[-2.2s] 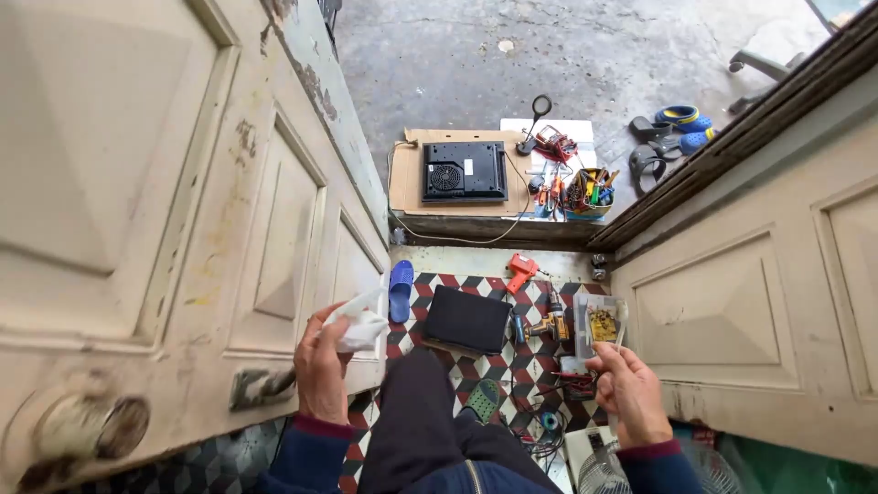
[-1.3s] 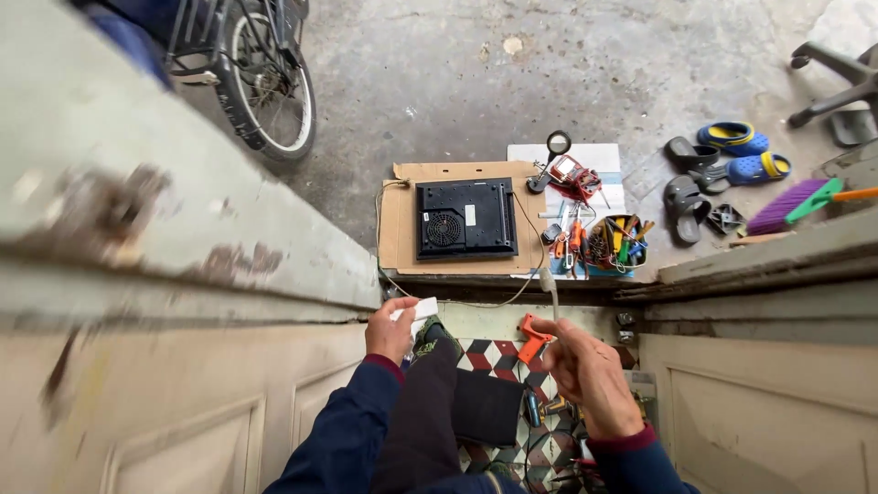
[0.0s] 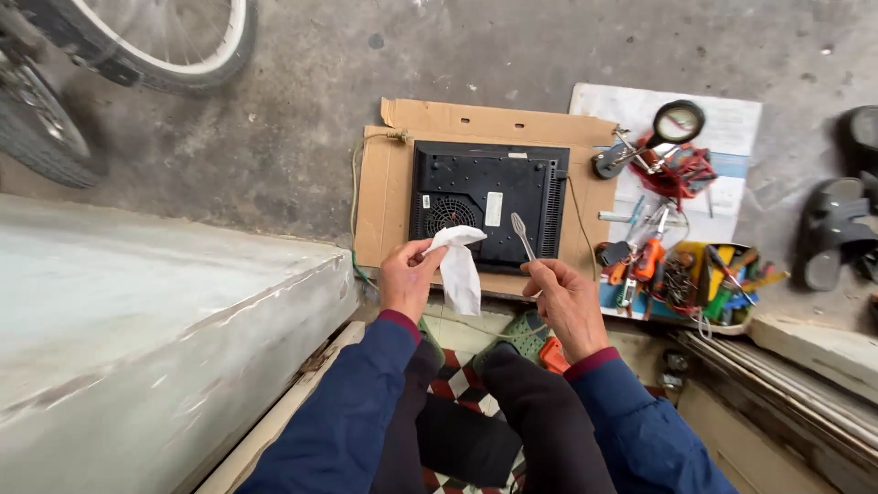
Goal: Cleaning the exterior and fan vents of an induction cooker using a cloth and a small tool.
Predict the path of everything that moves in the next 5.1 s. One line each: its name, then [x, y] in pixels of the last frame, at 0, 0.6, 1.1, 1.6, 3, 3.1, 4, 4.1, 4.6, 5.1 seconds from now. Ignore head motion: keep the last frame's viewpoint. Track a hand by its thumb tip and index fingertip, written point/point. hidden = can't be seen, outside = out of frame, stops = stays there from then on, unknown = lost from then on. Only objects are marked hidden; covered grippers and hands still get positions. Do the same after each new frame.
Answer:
clear toothbrush: [524, 240] [466, 215] [478, 185] [469, 176] [505, 241] [495, 244] [482, 253] [481, 245] [485, 244] [554, 235]
white wipe: [458, 263] [468, 187] [468, 187] [468, 187] [398, 236] [411, 238] [455, 287] [457, 291] stops
left hand: [444, 250]/[433, 243] [491, 333]/[486, 349] unknown
right hand: [531, 265]/[519, 269] [472, 227]/[470, 242] [483, 198]/[481, 198] [481, 191]/[482, 186] [512, 264]/[511, 248] [505, 267]/[502, 252] [492, 278]/[491, 263] [496, 265]/[495, 256] [498, 266]/[495, 255] [554, 248]/[554, 234]

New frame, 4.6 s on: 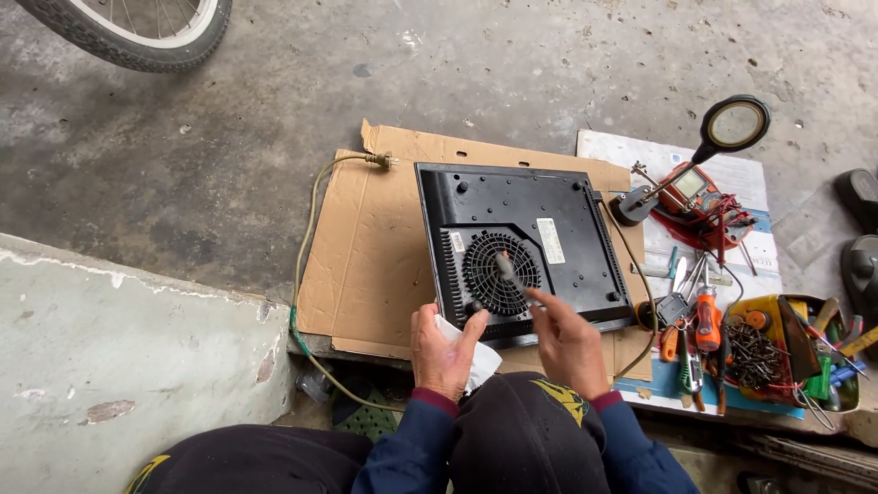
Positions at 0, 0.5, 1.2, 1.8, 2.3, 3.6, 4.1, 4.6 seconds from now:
black induction cooker: [523, 252] [521, 253] [521, 253] [520, 250] [523, 247] [566, 189] [589, 195] [613, 197]
clear toothbrush: [514, 280] [610, 267] [518, 273] [498, 299] [507, 274] [572, 248] [601, 246] [627, 258]
white wipe: [477, 358] [478, 359] [470, 354] [469, 353] [470, 348] [528, 232] [570, 243] [613, 249]
left hand: [485, 315]/[445, 314] [486, 316]/[446, 314] [478, 314]/[443, 311] [479, 313]/[443, 310] [478, 309]/[441, 305] [561, 241]/[546, 188] [608, 258]/[588, 201] [653, 280]/[624, 195]
right hand: [535, 314]/[529, 296] [613, 286]/[610, 266] [528, 299]/[522, 276] [523, 332]/[510, 305] [531, 300]/[519, 277] [575, 298]/[576, 261] [596, 296]/[610, 260] [625, 299]/[626, 268]

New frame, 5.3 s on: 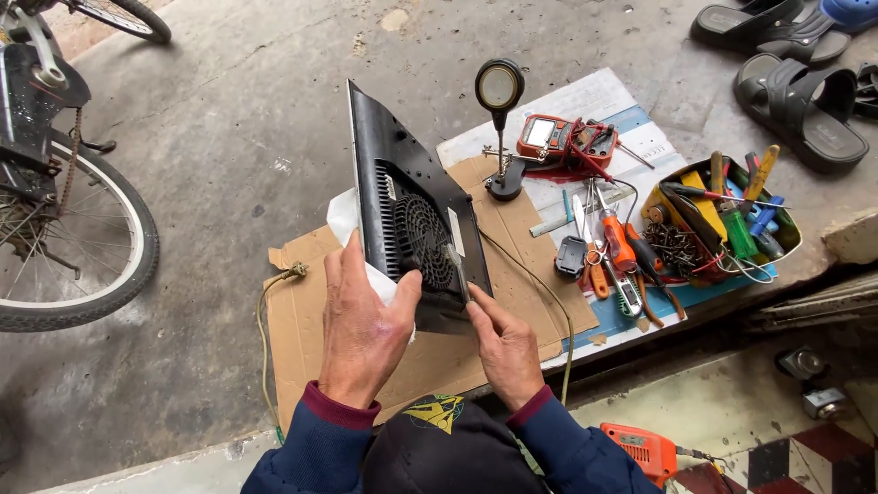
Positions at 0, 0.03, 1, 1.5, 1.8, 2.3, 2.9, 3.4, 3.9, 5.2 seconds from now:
black induction cooker: [416, 213] [416, 210] [420, 210] [417, 207] [416, 208] [414, 204] [374, 262] [389, 288] [396, 283] [402, 288]
clear toothbrush: [460, 273] [458, 272] [468, 268] [439, 261] [452, 268] [447, 224] [545, 285] [528, 301] [471, 304] [511, 269]
white wipe: [372, 273] [373, 273] [380, 272] [376, 273] [376, 274] [377, 275] [295, 369] [324, 392] [339, 387] [273, 332]
left hand: [412, 276]/[377, 230] [412, 275]/[379, 231] [426, 278]/[370, 229] [422, 278]/[365, 229] [413, 275]/[379, 228] [423, 277]/[366, 225] [319, 332]/[298, 307] [323, 366]/[321, 346] [327, 368]/[330, 347] [271, 342]/[267, 321]
right hand: [471, 309]/[469, 286] [467, 313]/[465, 287] [477, 299]/[474, 276] [457, 308]/[450, 280] [469, 314]/[466, 285] [465, 264]/[457, 237] [553, 310]/[549, 306] [549, 314]/[551, 306] [490, 325]/[493, 322] [526, 290]/[534, 284]

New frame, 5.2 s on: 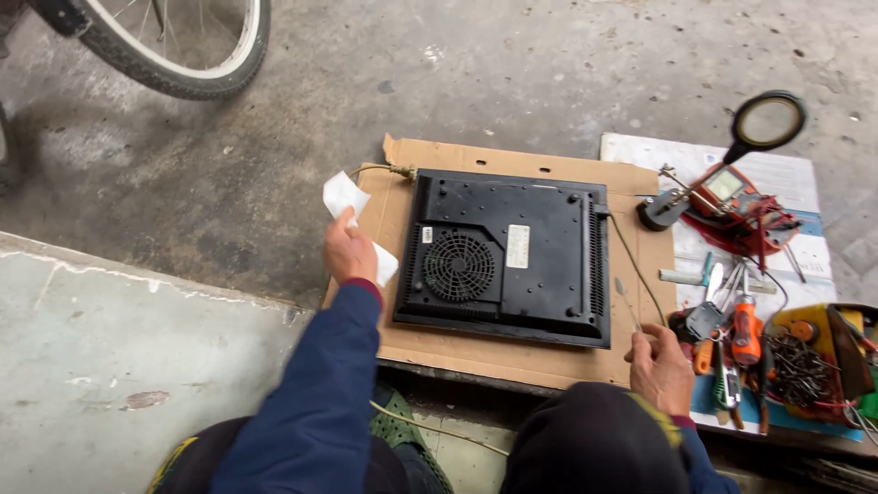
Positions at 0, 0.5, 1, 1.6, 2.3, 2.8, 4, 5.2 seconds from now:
clear toothbrush: [628, 305] [666, 277] hidden hidden hidden hidden hidden hidden
white wipe: [357, 224] [322, 214] [328, 244] [328, 244] [422, 218] [570, 288] [664, 302] [640, 318]
left hand: [349, 232]/[352, 209] [320, 211]/[316, 214] [393, 261]/[394, 253] [401, 240]/[398, 240] [404, 236]/[418, 220] [493, 257]/[504, 249] [440, 242]/[447, 253] [395, 248]/[394, 248]
right hand: [638, 333]/[640, 330] [677, 310]/[682, 298] [619, 291]/[628, 283] [607, 301]/[618, 286] [605, 311]/[588, 309] [646, 316]/[613, 256] [654, 304]/[644, 289] [649, 329]/[627, 338]

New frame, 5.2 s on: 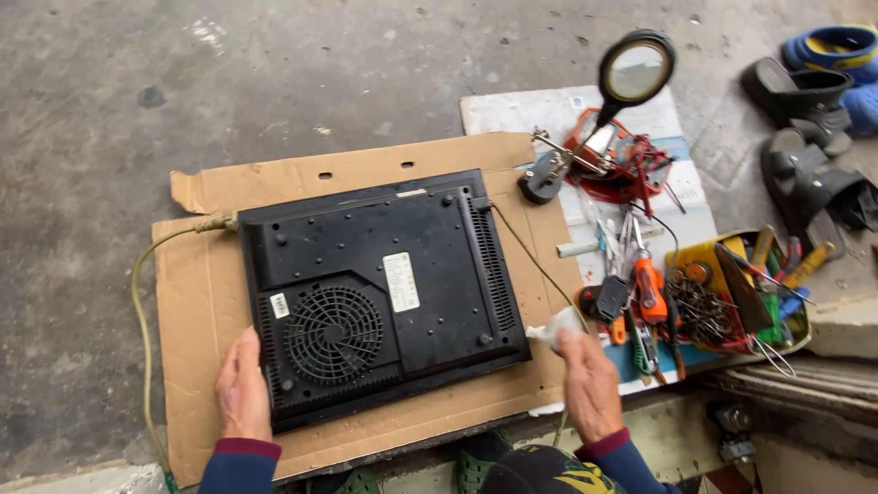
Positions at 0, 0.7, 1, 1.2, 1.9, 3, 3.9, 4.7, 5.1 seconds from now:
white wipe: [556, 327] [500, 256] [510, 285] [506, 270] hidden [479, 192] [511, 179] [490, 211] [505, 189]
left hand: [247, 340]/[251, 330] [260, 343]/[254, 329] [261, 340]/[255, 329] stops
right hand: [567, 333]/[548, 341] [512, 273]/[497, 256] [520, 304]/[507, 286] [516, 285]/[501, 269] [502, 213]/[488, 190] [488, 186]/[487, 190] [517, 176]/[519, 179] [496, 209]/[504, 210] [516, 190]/[519, 189]

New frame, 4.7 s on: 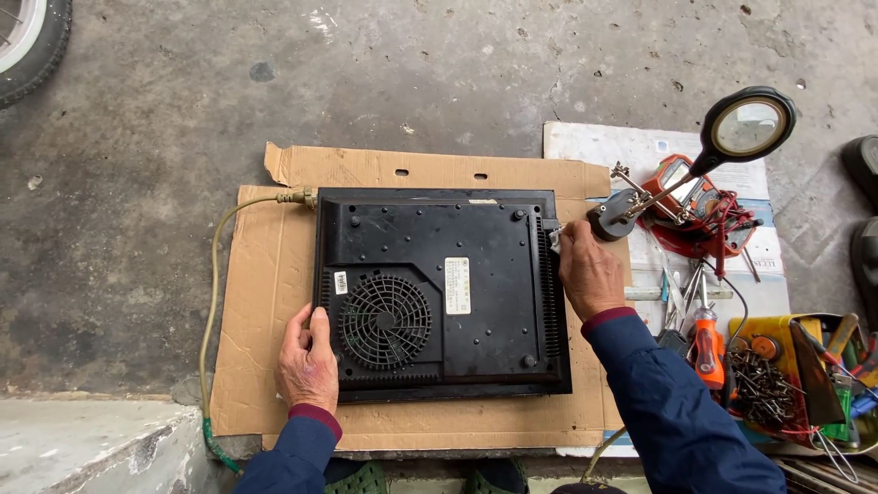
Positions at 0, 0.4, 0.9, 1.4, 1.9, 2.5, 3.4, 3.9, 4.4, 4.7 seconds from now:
white wipe: [557, 239] [577, 220] [561, 231] [571, 252] [559, 230] [564, 240] [572, 256] [596, 338] [621, 455] outside
beige power cord: [605, 443] [605, 443] [620, 330] [609, 334] [627, 381] [631, 368] [633, 402] [609, 415] [599, 396] [586, 394]
left hand: [316, 314]/[318, 308] [317, 313]/[319, 309] [317, 314]/[320, 310] [317, 313]/[319, 310] [321, 306]/[317, 305] [529, 415]/[548, 326] [513, 399]/[536, 318] [512, 398]/[536, 318] [507, 400]/[532, 319] [519, 392]/[541, 317]
right hand: [561, 237]/[569, 240] [585, 223]/[588, 223] [567, 229]/[579, 245] [578, 258]/[572, 270] [559, 233]/[564, 243] [557, 234]/[567, 241] [567, 264]/[578, 276] [595, 339]/[588, 366] [621, 455]/[589, 474] outside

